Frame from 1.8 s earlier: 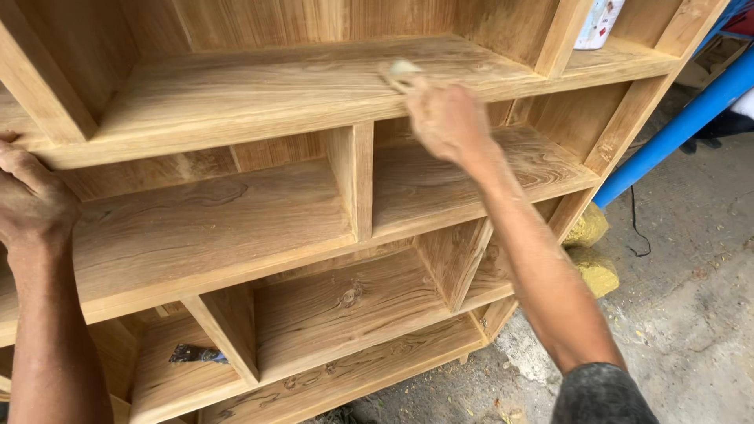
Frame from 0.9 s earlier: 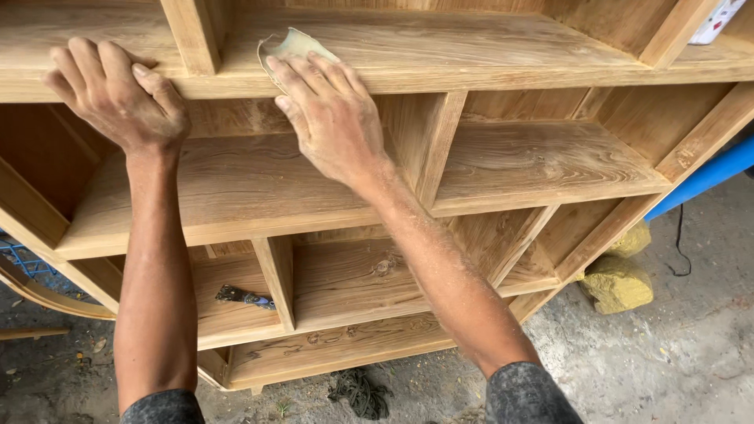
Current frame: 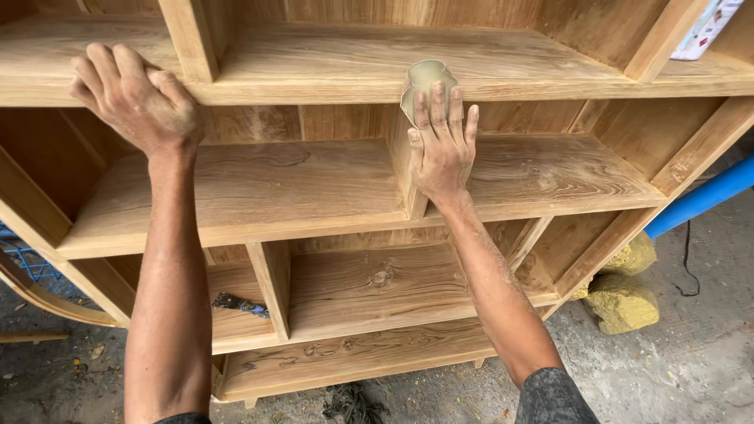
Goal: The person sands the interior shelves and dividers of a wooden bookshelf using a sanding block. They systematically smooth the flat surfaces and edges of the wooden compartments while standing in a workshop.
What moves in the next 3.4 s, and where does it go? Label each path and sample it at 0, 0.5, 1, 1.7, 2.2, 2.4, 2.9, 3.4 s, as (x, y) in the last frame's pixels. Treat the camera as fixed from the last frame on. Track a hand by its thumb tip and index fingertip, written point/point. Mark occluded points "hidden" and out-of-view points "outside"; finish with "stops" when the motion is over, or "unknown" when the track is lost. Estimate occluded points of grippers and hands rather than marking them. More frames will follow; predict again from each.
folded pale green sandpaper pad: (429, 85) (564, 72) (614, 155) (549, 85) (527, 63) (477, 67) (328, 63) (212, 121)
right hand: (445, 119)/(455, 85) (587, 96)/(619, 59) (662, 181)/(644, 163) (537, 113)/(561, 79) (484, 110)/(505, 70) (427, 112)/(457, 80) (303, 115)/(310, 83) (237, 138)/(210, 108)

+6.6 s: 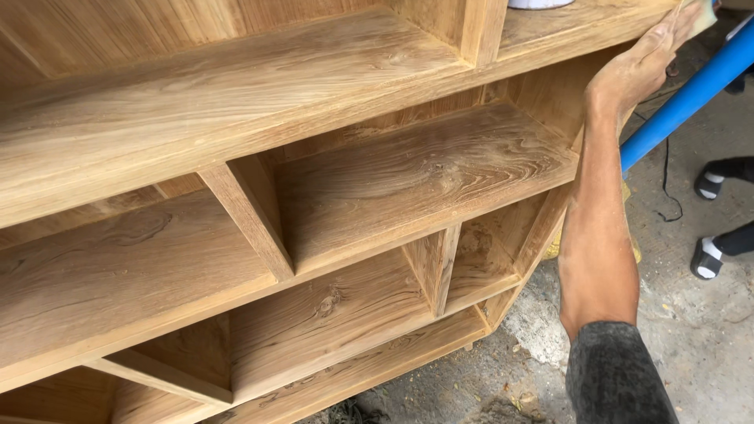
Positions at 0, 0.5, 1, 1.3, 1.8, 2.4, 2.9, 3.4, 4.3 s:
folded pale green sandpaper pad: (700, 16) (541, 42) (468, 77) (259, 123) (274, 89) (140, 144) (43, 165) (200, 117) (18, 173)
right hand: (627, 58)/(663, 24) (525, 89)/(555, 49) (420, 135)/(439, 84) (269, 183)/(265, 136) (247, 160)/(254, 103) (137, 204)/(162, 171) (11, 227)/(56, 173) (193, 138)/(199, 157) (8, 212)/(47, 172)

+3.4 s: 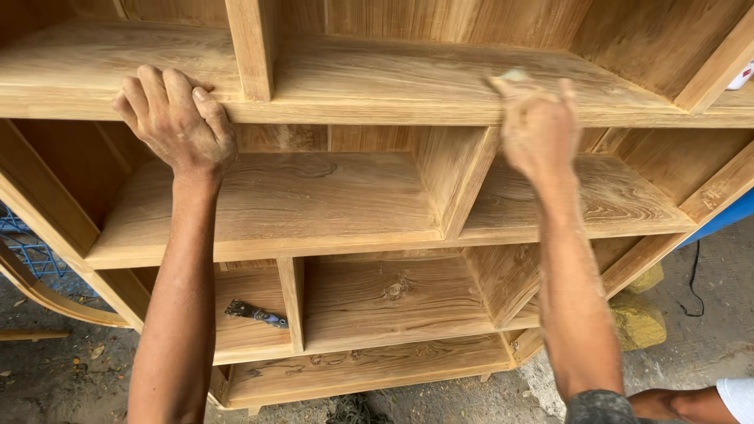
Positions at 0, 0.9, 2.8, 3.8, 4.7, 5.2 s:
folded pale green sandpaper pad: (512, 81) (391, 90) (504, 84) hidden (468, 288) (456, 162)
right hand: (506, 94)/(479, 111) (395, 113)/(385, 97) (489, 112)/(473, 97) (510, 108)/(497, 118) (538, 267)/(519, 265) (508, 215)/(502, 205)

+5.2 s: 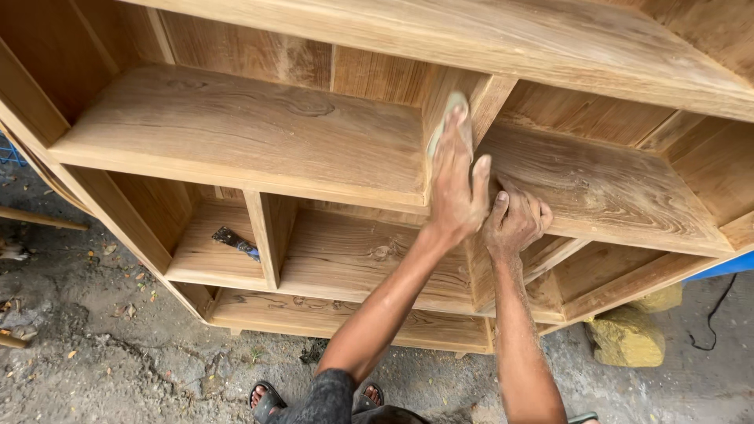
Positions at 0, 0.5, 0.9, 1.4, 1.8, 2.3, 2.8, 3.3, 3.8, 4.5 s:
folded pale green sandpaper pad: (449, 120) (434, 156) (436, 164) (298, 184) (173, 148) (215, 159) (155, 155) (263, 163) (319, 181) (457, 104)
left hand: (481, 171)/(463, 129) (464, 193)/(460, 154) (454, 199)/(455, 157) (336, 205)/(316, 179) (232, 178)/(219, 154) (259, 185)/(241, 159) (201, 170)/(194, 149) (283, 181)/(290, 162) (324, 205)/(327, 190) (484, 148)/(469, 103)
right hand: (506, 199)/(503, 186) (506, 201)/(498, 201) (511, 199)/(497, 195) (514, 204)/(497, 198) (513, 210)/(494, 200) (506, 209)/(488, 198) (515, 215)/(498, 206) (507, 209)/(490, 198) (510, 202)/(494, 194) (502, 204)/(489, 199)

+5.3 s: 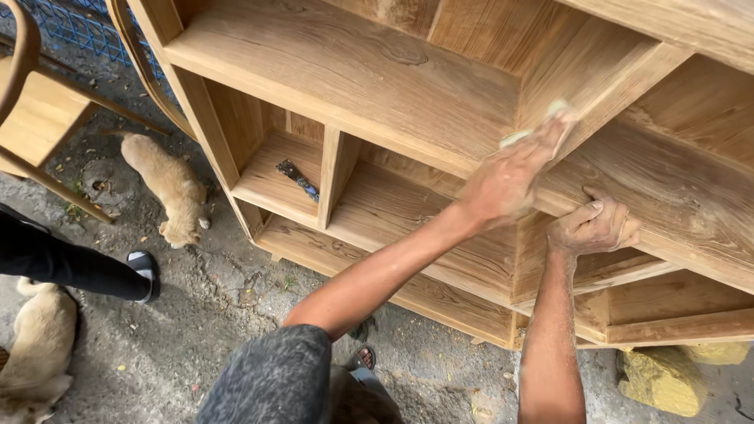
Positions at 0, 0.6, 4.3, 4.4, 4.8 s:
folded pale green sandpaper pad: (540, 125) (483, 161) (446, 94) (440, 97) (444, 86)
left hand: (549, 162)/(571, 118) (497, 194)/(494, 158) (447, 96)/(455, 82) (460, 122)/(469, 99) outside
right hand: (607, 212)/(588, 195) (598, 211)/(590, 190) (595, 199)/(607, 179) (538, 180)/(544, 153) (411, 110)/(435, 109)

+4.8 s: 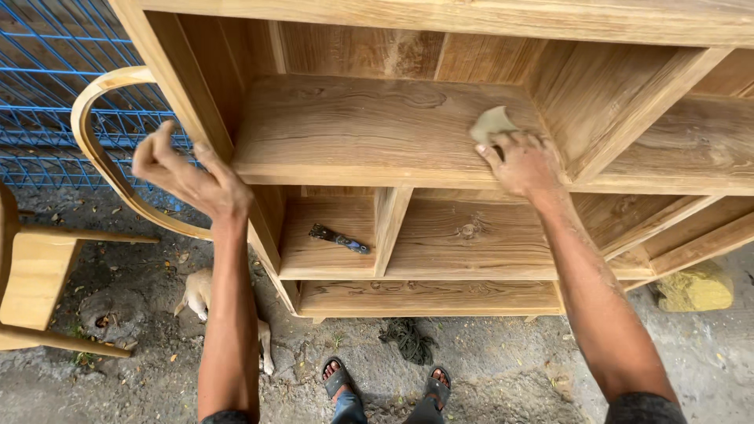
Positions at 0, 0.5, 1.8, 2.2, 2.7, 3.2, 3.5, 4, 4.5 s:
folded pale green sandpaper pad: (494, 126) (335, 113) (522, 115) (490, 113) (546, 141) (548, 151) (302, 160) (305, 167) (342, 186)
left hand: (209, 151)/(191, 125) (193, 161)/(216, 152) (206, 174)/(208, 153) (205, 174)/(205, 154) (212, 178)/(214, 170) (214, 179)/(212, 161) (212, 176)/(219, 171) (211, 177)/(222, 170) (212, 176)/(219, 163)
right hand: (475, 156)/(485, 146) (321, 147)/(331, 138) (468, 113)/(484, 108) (453, 126)/(459, 117) (509, 156)/(511, 145) (513, 171)/(514, 156) (291, 189)/(292, 158) (302, 197)/(292, 176) (351, 215)/(329, 186)

